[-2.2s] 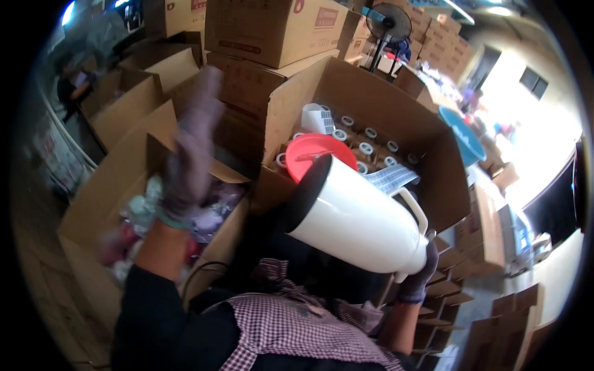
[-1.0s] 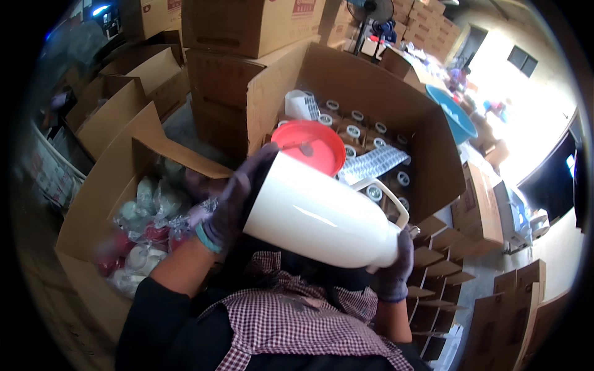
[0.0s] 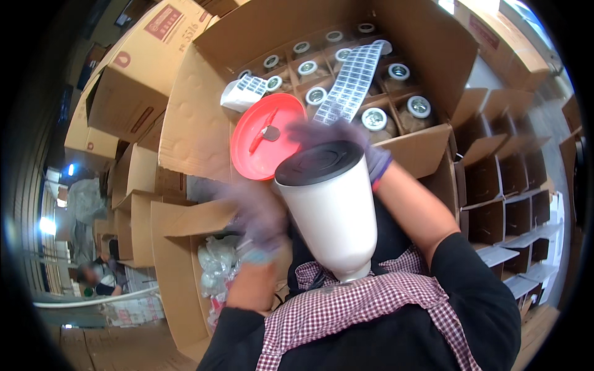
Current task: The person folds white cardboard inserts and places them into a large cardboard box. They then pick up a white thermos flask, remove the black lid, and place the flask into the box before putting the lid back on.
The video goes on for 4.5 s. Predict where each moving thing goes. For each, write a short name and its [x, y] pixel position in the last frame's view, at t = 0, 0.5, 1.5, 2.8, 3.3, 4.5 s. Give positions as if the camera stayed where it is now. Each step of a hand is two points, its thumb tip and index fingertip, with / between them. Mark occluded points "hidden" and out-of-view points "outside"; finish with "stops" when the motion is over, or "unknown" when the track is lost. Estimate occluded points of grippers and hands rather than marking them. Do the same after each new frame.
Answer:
white thermos flask shell: [332, 215] [332, 215] [324, 234] [319, 232] [303, 236] [379, 233]
black round thermos base lid: [318, 162] [318, 162] [321, 181] [333, 174] [309, 176] [417, 178]
left hand: [205, 206]/[201, 158] [264, 197]/[251, 129] [274, 207]/[298, 170] [250, 154]/[289, 101] [265, 179]/[303, 164] [391, 250]/[349, 174]
right hand: [345, 92]/[303, 115] [347, 84]/[305, 109] [363, 189]/[341, 175] [399, 120]/[354, 93] [332, 228]/[314, 186] [438, 131]/[444, 165]

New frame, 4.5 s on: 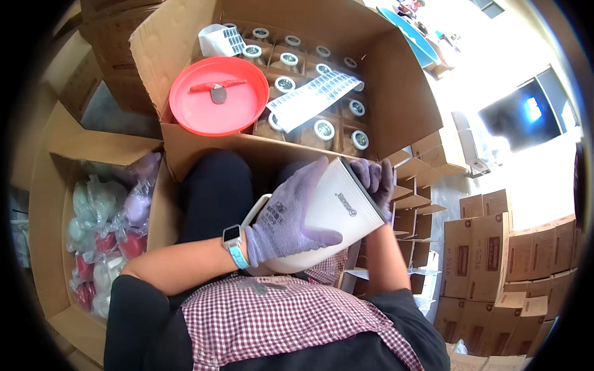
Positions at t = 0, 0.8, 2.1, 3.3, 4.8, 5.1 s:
white thermos flask shell: [320, 223] [325, 237] [234, 242] [271, 244] [386, 181] [412, 197]
black round thermos base lid: [365, 188] [378, 228] [170, 222] hidden [230, 85] [230, 98]
left hand: [336, 238]/[324, 161] [325, 248]/[329, 195] [191, 285]/[176, 179] [150, 211]/[186, 188] [255, 73]/[235, 45] [318, 140]/[314, 117]

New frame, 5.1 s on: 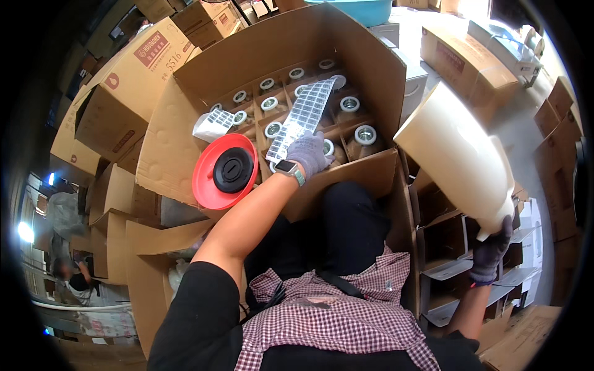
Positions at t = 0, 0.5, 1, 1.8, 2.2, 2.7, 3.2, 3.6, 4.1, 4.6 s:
white thermos flask shell: [459, 160] [451, 176] [349, 260] [333, 242] [287, 261] [262, 267] [260, 266] [260, 274] [250, 265] [246, 267]
silver glass thermos liner: [329, 152] [233, 181] [249, 309] hidden hidden hidden hidden hidden hidden hidden
left hand: [332, 158]/[319, 139] [249, 184]/[214, 108] [278, 304]/[235, 242] [287, 255]/[278, 235] [261, 284]/[244, 248] [244, 286]/[228, 258] [240, 285]/[227, 263] [240, 282]/[234, 257] [236, 277]/[220, 260] [249, 274]/[245, 249]
right hand: [509, 223]/[501, 201] [513, 226]/[514, 203] [476, 195]/[453, 163] [425, 223]/[409, 200] [371, 272]/[368, 193] [323, 287]/[330, 204] [330, 271]/[332, 205] [298, 294]/[313, 221] [303, 279]/[313, 202] [248, 312]/[242, 193]

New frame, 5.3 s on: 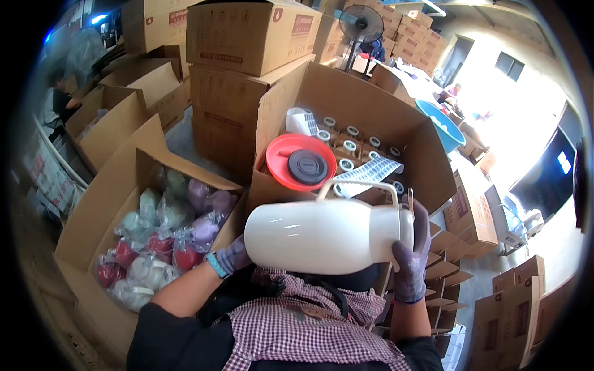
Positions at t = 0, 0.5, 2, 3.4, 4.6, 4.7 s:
white thermos flask shell: [323, 237] [395, 214] [338, 217] [338, 242] [353, 231] [356, 230]
black round thermos base lid: [307, 167] [307, 167] [307, 167] [308, 166] [357, 205] [359, 206]
silver glass thermos liner: hidden [281, 216] hidden [356, 216] hidden hidden
left hand: [272, 237]/[287, 217] [234, 215]/[266, 206] [262, 219]/[279, 205] [355, 231]/[350, 219] [338, 199]/[345, 201] [342, 198]/[345, 203]
right hand: [397, 241]/[409, 194] [444, 224]/[471, 207] [420, 228]/[413, 199] [334, 167]/[331, 159] [387, 222]/[370, 209] [390, 222]/[372, 210]

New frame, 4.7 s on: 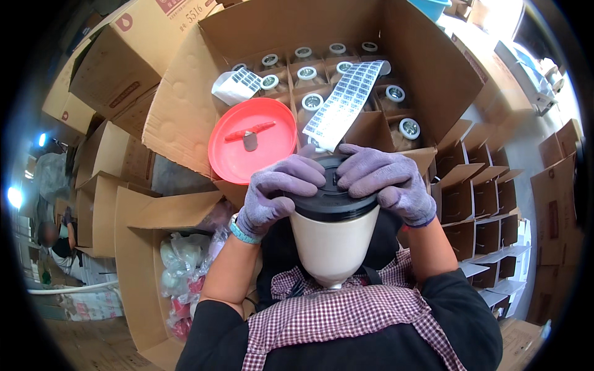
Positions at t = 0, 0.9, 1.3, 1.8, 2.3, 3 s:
white thermos flask shell: [334, 241] [333, 238] [336, 237] [345, 237] [363, 256] [378, 272]
black round thermos base lid: [333, 185] [325, 186] [330, 178] [342, 178] [326, 366] [415, 226]
left hand: [290, 209]/[309, 194] [320, 229]/[321, 193] [250, 165]/[259, 145] [276, 174]/[268, 151] [290, 201]/[299, 191] [346, 280]/[339, 237]
right hand: [385, 209]/[352, 190] [350, 156]/[332, 177] [353, 216]/[346, 186] [343, 265]/[316, 220] [346, 352]/[302, 354] [381, 211]/[376, 196]

